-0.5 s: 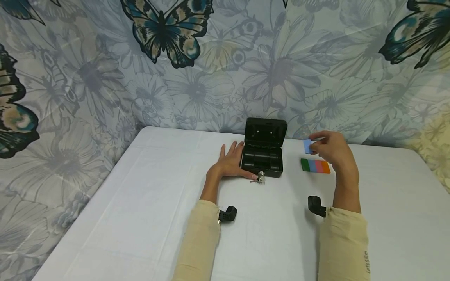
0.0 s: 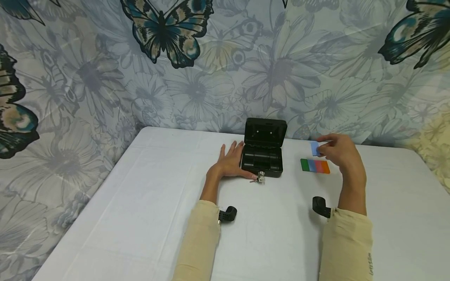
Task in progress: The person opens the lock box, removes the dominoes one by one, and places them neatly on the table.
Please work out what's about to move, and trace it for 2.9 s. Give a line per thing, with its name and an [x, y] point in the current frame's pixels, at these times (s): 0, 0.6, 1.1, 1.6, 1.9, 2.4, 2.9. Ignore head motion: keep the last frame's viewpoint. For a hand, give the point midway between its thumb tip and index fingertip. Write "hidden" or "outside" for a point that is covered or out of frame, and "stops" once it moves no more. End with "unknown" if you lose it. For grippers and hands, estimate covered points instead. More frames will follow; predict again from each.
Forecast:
light blue domino: [315, 148] [326, 152] [336, 158] [342, 164] [339, 165] stops
right hand: [326, 145] [338, 148] [349, 155] [357, 162] [354, 164] [351, 166] [351, 166]

